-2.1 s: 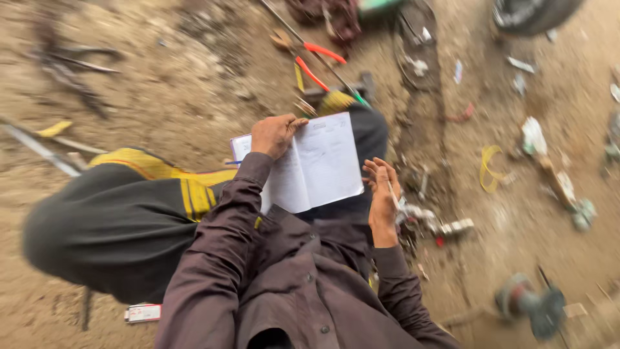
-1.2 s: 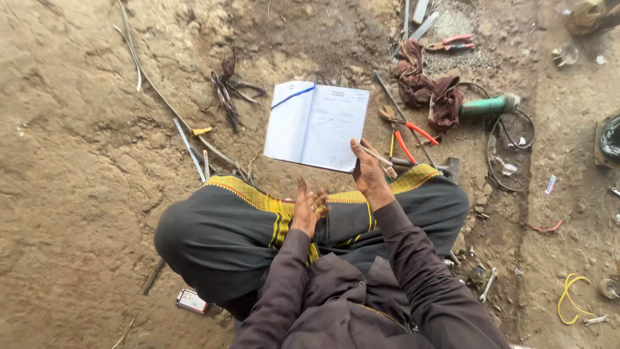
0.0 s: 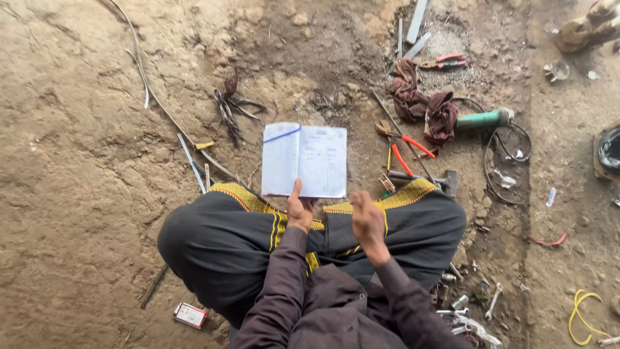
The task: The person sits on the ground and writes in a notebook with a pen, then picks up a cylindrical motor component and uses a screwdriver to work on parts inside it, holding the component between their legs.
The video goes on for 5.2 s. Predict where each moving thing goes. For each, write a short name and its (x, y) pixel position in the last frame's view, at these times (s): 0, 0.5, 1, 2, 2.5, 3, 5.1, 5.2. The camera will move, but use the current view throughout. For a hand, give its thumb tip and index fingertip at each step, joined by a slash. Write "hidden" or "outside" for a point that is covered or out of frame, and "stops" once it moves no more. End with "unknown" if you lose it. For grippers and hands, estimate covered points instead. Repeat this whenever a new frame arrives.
purple notebook: (304, 161) (305, 160) (306, 158) (310, 164) (329, 171) (340, 207) (196, 268) (196, 268)
left hand: (297, 178)/(302, 172) (298, 175)/(305, 171) (299, 175)/(305, 169) (289, 189)/(300, 183) (307, 194)/(301, 177) (307, 231)/(299, 210) (110, 199)/(132, 196) (122, 193)/(133, 202)
right hand: (356, 197)/(355, 200) (377, 210)/(372, 209) (377, 189)/(369, 188) (350, 171)/(342, 167) (362, 176)/(359, 164) (359, 218)/(353, 200) (430, 189)/(425, 186) (434, 199)/(430, 196)

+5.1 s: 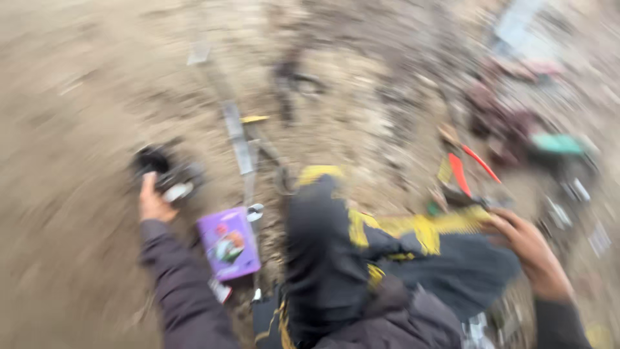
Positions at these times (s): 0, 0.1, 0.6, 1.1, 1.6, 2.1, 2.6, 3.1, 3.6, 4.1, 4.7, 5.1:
cylindrical finned motor housing: (163, 173) (166, 174) (237, 144) (391, 161) stops
thin white pen: hidden hidden hidden hidden (428, 271) hidden hidden hidden hidden hidden (391, 257) (393, 223)
left hand: (150, 164)/(172, 162) (161, 158)/(168, 166) (232, 144)/(211, 145) (357, 138)/(354, 124) (389, 287)/(381, 282) (347, 249)/(336, 240) (315, 152)/(296, 127) (390, 210)/(381, 211) (352, 267)/(344, 263) (354, 273)/(345, 269) (353, 277)/(343, 276) (368, 295)/(362, 292)
right hand: (497, 220)/(488, 214) (497, 231)/(489, 224) (470, 222)/(463, 212) (389, 242)/(388, 231) (394, 272)/(395, 255) (530, 265)/(533, 253) (497, 183)/(503, 179) (459, 169)/(452, 166) (356, 250)/(358, 247) (328, 275)/(331, 268) (367, 275)/(367, 266) (436, 291)/(412, 281)

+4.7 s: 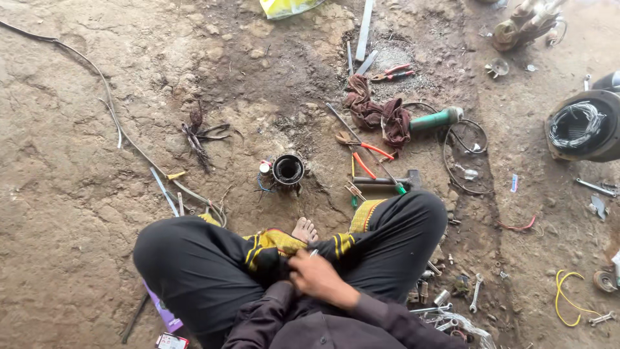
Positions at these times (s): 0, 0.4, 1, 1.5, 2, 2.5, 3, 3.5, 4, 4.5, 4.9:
cylindrical finned motor housing: (288, 172) (288, 172) (286, 173) (301, 172) (315, 203) (313, 207) (309, 207) (310, 208) (311, 207) (329, 225) (333, 258)
thin white pen: (313, 253) (306, 223) (297, 181) hidden hidden hidden hidden hidden hidden hidden hidden
left hand: (303, 293)/(296, 296) (301, 296)/(299, 297) (277, 201)/(265, 201) (262, 189)/(269, 197) (290, 191)/(306, 190) (290, 194)/(302, 189) (287, 195)/(302, 193) (287, 197)/(300, 191) (289, 197)/(303, 188) (306, 221)/(306, 205) (310, 244)/(312, 234)
right hand: (293, 276)/(295, 270) (330, 259)/(318, 262) (268, 195)/(278, 170) (315, 149)/(301, 155) (328, 186)/(311, 188) (333, 188)/(316, 193) (331, 186)/(316, 192) (331, 187)/(318, 195) (332, 184)/(316, 185) (361, 209)/(340, 205) (363, 245)/(342, 239)

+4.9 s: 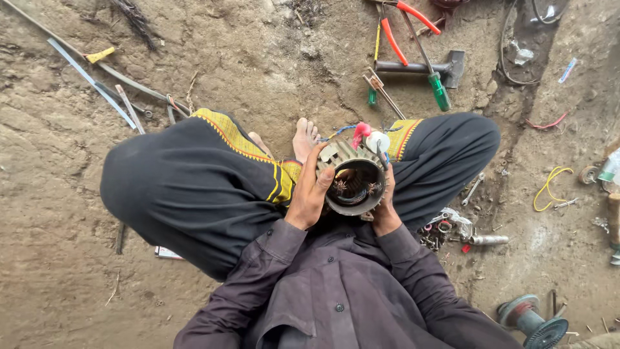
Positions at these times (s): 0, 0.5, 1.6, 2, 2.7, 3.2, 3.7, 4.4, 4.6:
cylindrical finned motor housing: (351, 178) (352, 174) (353, 170) (336, 131) (299, 73) stops
left hand: (328, 170)/(323, 145) (328, 163)/(322, 140) (328, 155)/(323, 139) (302, 108)/(305, 98) (259, 46)/(250, 43) (181, 288)/(149, 280) (227, 206)/(223, 201) (297, 204)/(290, 194) (281, 184)/(269, 177)
right hand: (383, 153)/(354, 142) (381, 152)/(356, 140) (383, 152)/(355, 147) (366, 103)/(343, 104) (351, 42)/(321, 54) (361, 90)/(308, 92) (294, 164)/(304, 162) (296, 172)/(291, 159) (308, 166)/(308, 148)

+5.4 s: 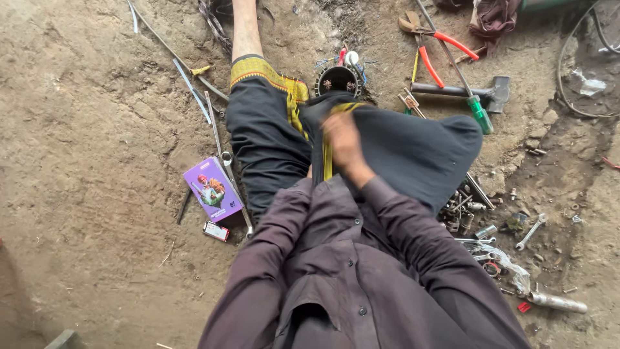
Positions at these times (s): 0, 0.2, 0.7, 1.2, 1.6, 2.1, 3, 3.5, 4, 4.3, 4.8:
purple notebook: (213, 190) (213, 190) (213, 190) (213, 190) (213, 190) (213, 190) (213, 190) (214, 188) (222, 180) (225, 161) (303, 105)
left hand: (325, 165)/(323, 164) (310, 182)/(308, 182) (326, 183)/(323, 185) (344, 143)/(343, 143) (338, 95)/(326, 83) (335, 98)/(326, 81) (165, 215)/(201, 219) (225, 184)/(198, 200) (227, 176)/(213, 186) (206, 170)/(214, 161) (318, 94)/(344, 73)
right hand: (325, 122)/(318, 117) (312, 151)/(302, 151) (320, 206)/(323, 208) (348, 88)/(356, 69) (342, 87)/(351, 80) (381, 94)/(395, 82) (503, 102)/(514, 93) (473, 86)/(481, 71) (462, 112)/(465, 100) (391, 125)/(390, 106) (310, 103)/(327, 63)

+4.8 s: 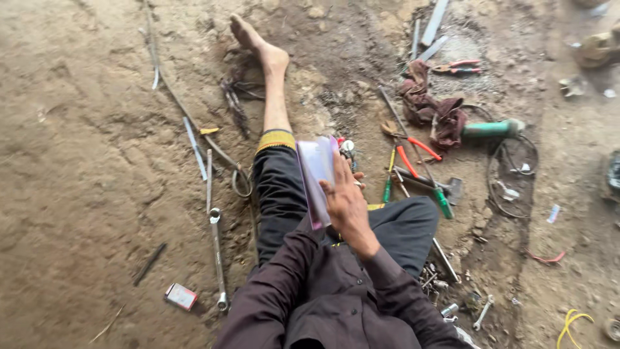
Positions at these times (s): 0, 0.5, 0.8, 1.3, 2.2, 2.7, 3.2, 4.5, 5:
purple notebook: (318, 180) (343, 185) (344, 184) (344, 186) (334, 182) (181, 236) stops
cylindrical finned motor housing: (347, 160) (347, 160) (347, 160) (347, 160) (347, 160) (347, 160) (347, 160) (337, 171) (336, 172)
screwdriver with green handle and yellow shaft: (389, 173) (389, 173) (389, 173) (389, 173) (389, 173) (389, 173) (389, 173) (403, 175) (442, 211)
left hand: (323, 173)/(344, 160) (319, 174)/(339, 165) (318, 177)/(336, 169) (319, 178)/(336, 173) (311, 175)/(328, 174) (180, 208)/(156, 210) (341, 197)/(334, 156) (343, 198)/(328, 150) (338, 194)/(331, 157)
right hand: (323, 179)/(341, 151) (398, 179)/(399, 161) (399, 178)/(399, 160) (398, 178)/(398, 162) (395, 105)/(387, 94) (423, 208)/(421, 204) (375, 192)/(386, 184) (408, 181)/(398, 187) (441, 217)/(445, 218)

